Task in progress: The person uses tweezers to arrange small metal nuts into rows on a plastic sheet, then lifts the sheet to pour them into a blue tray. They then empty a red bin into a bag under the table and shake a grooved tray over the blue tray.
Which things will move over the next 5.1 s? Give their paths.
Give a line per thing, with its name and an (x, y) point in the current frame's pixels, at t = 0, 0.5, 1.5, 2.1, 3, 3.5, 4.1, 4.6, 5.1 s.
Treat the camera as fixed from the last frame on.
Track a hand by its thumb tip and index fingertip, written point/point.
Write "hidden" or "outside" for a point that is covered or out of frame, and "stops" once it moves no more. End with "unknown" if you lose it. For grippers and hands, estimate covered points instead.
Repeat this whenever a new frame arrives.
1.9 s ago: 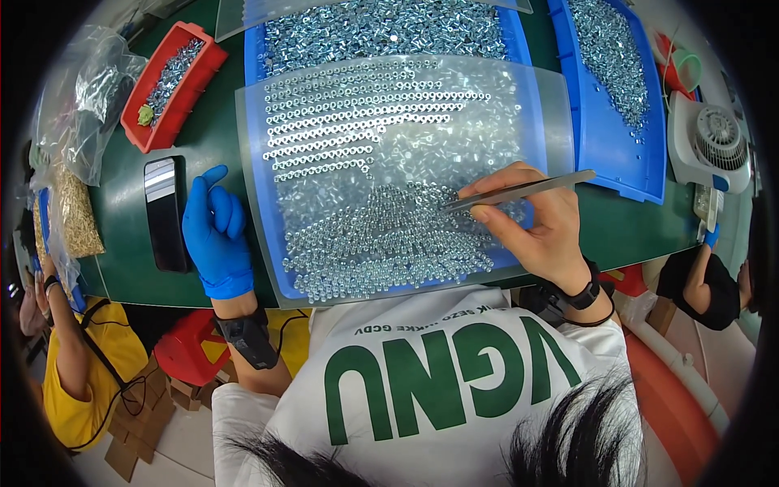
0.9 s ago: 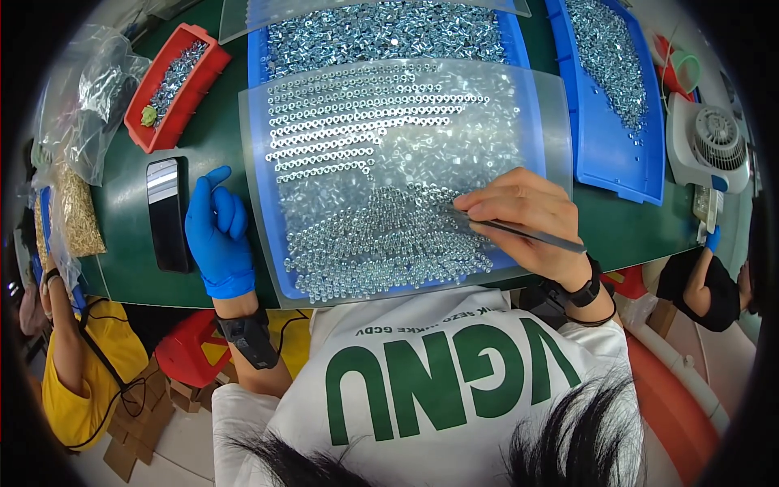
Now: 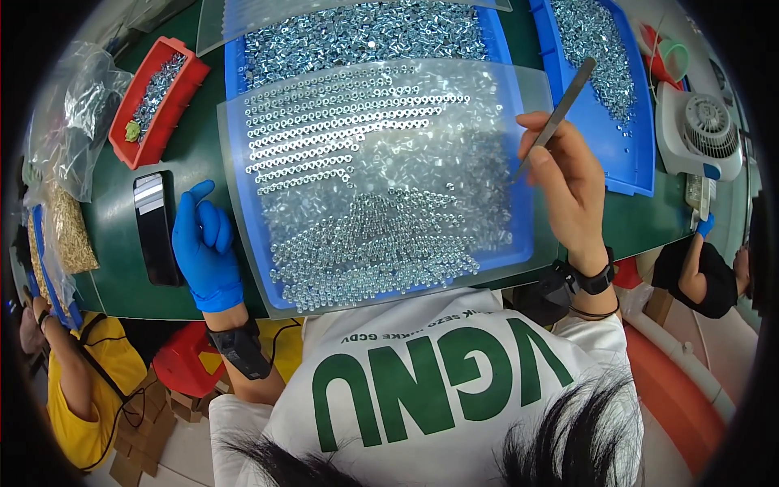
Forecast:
metal tweezers: (554, 119) (510, 193) (447, 158) (390, 169) (376, 151) (339, 153) (329, 177) (381, 89) (490, 94)
left hand: (188, 197)/(211, 182) (185, 173)/(209, 159) (203, 170)/(229, 158) (203, 168)/(228, 156) (232, 193)/(232, 169) (251, 194)/(247, 165) (260, 225)/(255, 199) (270, 244)/(270, 220) (191, 223)/(200, 216)
right hand: (522, 157)/(517, 130) (533, 205)/(525, 180) (479, 168)/(466, 144) (434, 171)/(410, 153) (418, 159)/(397, 139) (385, 162)/(362, 143) (375, 170)/(347, 156) (407, 156)/(388, 129) (467, 129)/(449, 99)

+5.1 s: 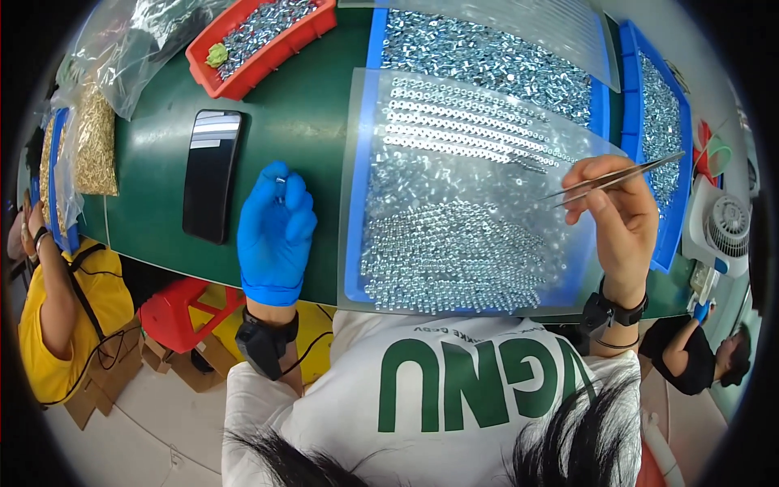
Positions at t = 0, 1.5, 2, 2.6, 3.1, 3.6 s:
metal tweezers: (615, 178) (594, 182) (561, 178) (537, 221) (541, 218) (565, 175)
translucent plastic sheet with metal nuts: (477, 195) (504, 199) (499, 199) (490, 198) (489, 202) (488, 205)
left hand: (276, 179)/(292, 175) (318, 138)/(316, 113) (336, 149)/(325, 119) (319, 166)/(315, 135) (317, 164)/(314, 132) (326, 158)/(321, 128)
right hand: (589, 195)/(583, 166) (608, 207)/(611, 189) (581, 203)/(583, 182) (562, 240)/(562, 216) (562, 242)/(565, 217) (583, 202)/(585, 184)

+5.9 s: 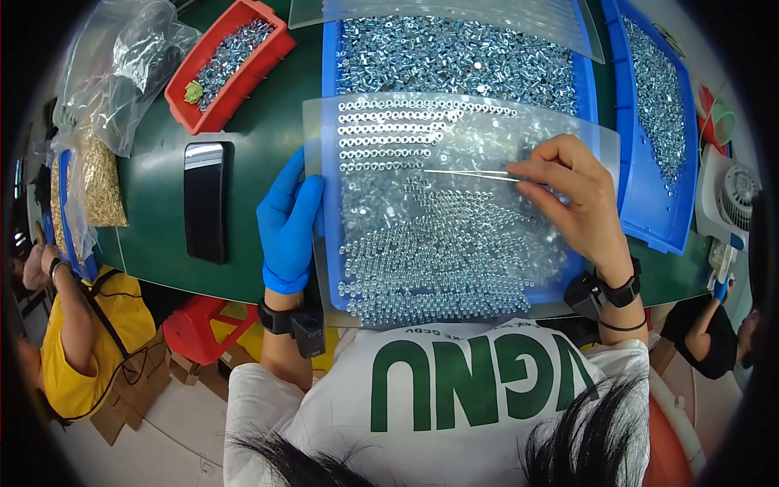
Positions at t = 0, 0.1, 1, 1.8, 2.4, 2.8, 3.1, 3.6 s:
metal tweezers: (493, 175) (488, 174) (536, 135) (497, 162) (495, 175) (491, 176) (494, 180) (505, 183)
right hand: (530, 189)/(519, 168) (525, 186)/(513, 167) (563, 158)/(558, 136) (537, 173)/(526, 151) (533, 195)/(524, 171) (532, 194)/(523, 172) (529, 196)/(522, 175) (537, 195)/(527, 175)

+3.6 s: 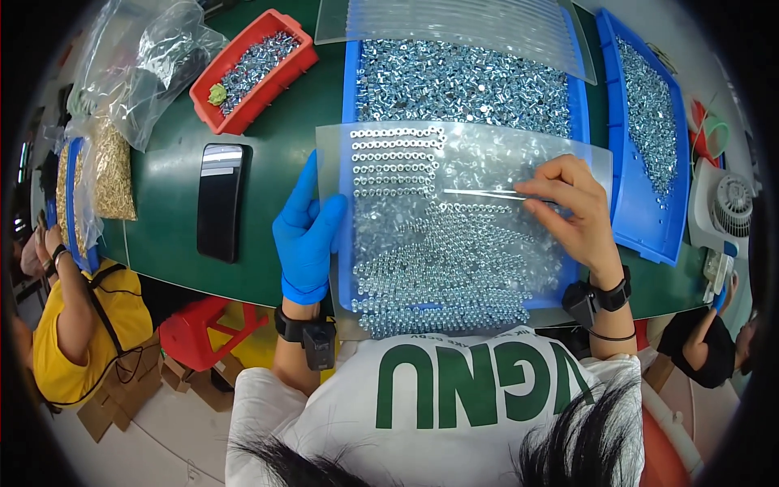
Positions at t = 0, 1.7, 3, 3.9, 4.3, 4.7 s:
metal tweezers: (505, 194) (483, 169) (471, 138) (459, 169) (461, 134) (410, 139)
left hand: (336, 200)/(310, 156) (336, 206)/(313, 157) (326, 201)/(312, 158) (319, 199)/(307, 156) (328, 200)/(313, 153) (329, 198)/(315, 155)
right hand: (535, 205)/(525, 186) (516, 186)/(510, 168) (506, 158)/(500, 136) (502, 179)/(487, 159) (494, 159)/(485, 135) (456, 144)/(441, 125)

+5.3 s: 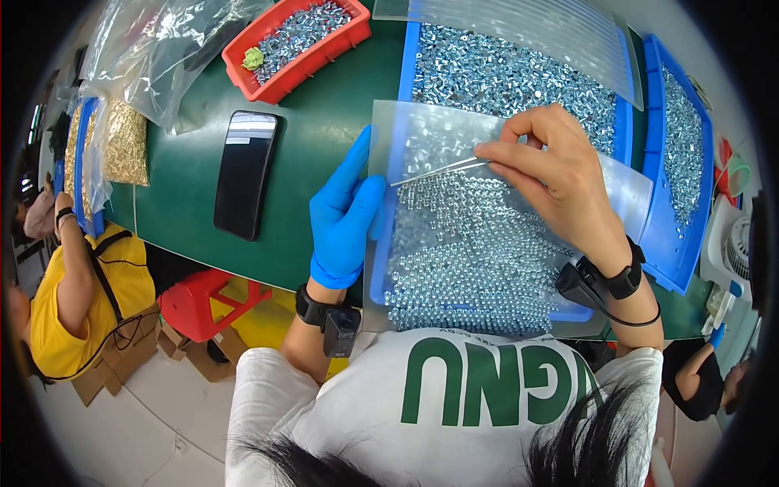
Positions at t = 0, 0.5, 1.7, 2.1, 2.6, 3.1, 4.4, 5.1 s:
metal tweezers: (459, 166) (455, 173) (532, 162) (516, 175) (481, 158) (526, 182) (680, 222) (644, 248)
translucent plastic sheet with metal nuts: (499, 222) (498, 218) (507, 231) (504, 234) (497, 229) (498, 251) (490, 237) (497, 221)
left hand: (372, 180)/(363, 135) (379, 178)/(366, 132) (374, 173)/(365, 132) (379, 169)/(367, 128) (378, 170)/(366, 131) (398, 215)/(417, 191) (354, 170)/(363, 142) (366, 182)/(364, 149)
right hand: (508, 167)/(490, 150) (499, 168)/(483, 153) (560, 192)/(559, 171) (483, 208)/(475, 185) (455, 196)/(454, 179) (478, 208)/(474, 186) (664, 226)/(660, 216) (633, 264)/(632, 252)

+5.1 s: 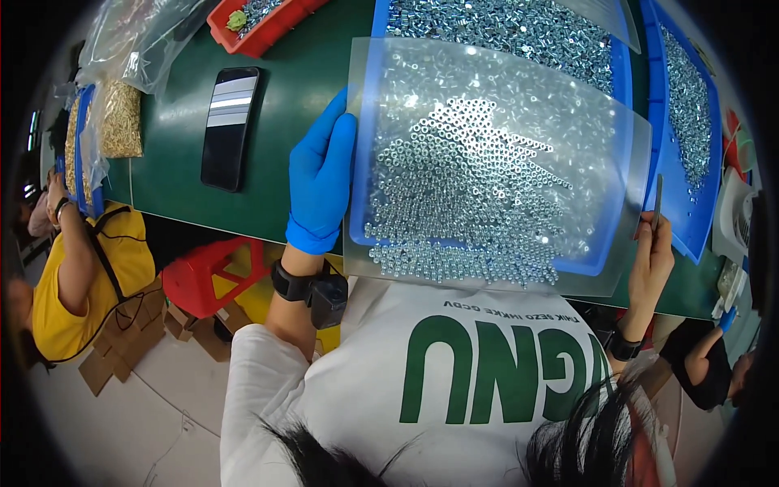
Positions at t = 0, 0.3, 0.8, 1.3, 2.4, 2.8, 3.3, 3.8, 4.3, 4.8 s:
metal tweezers: (657, 207) (650, 207) (658, 184) hidden (693, 232) (697, 242) (706, 233) (705, 223) (709, 218) (711, 217)
translucent plastic sheet with metal nuts: (493, 163) (500, 159) (500, 146) (505, 147) (550, 169) (566, 175) (569, 169) (559, 166) (562, 163) (551, 169)
left hand: (346, 122)/(346, 93) (350, 110)/(348, 83) (343, 77)/(346, 57) (340, 78)/(342, 58) (301, 67)/(309, 48) (297, 71)/(312, 51) (291, 63)/(312, 41) (295, 64)/(319, 38) (294, 49)/(322, 29) (282, 44)/(313, 32)
right hand: (646, 224)/(644, 212) (638, 218)/(644, 199) (642, 199)/(644, 175) unknown

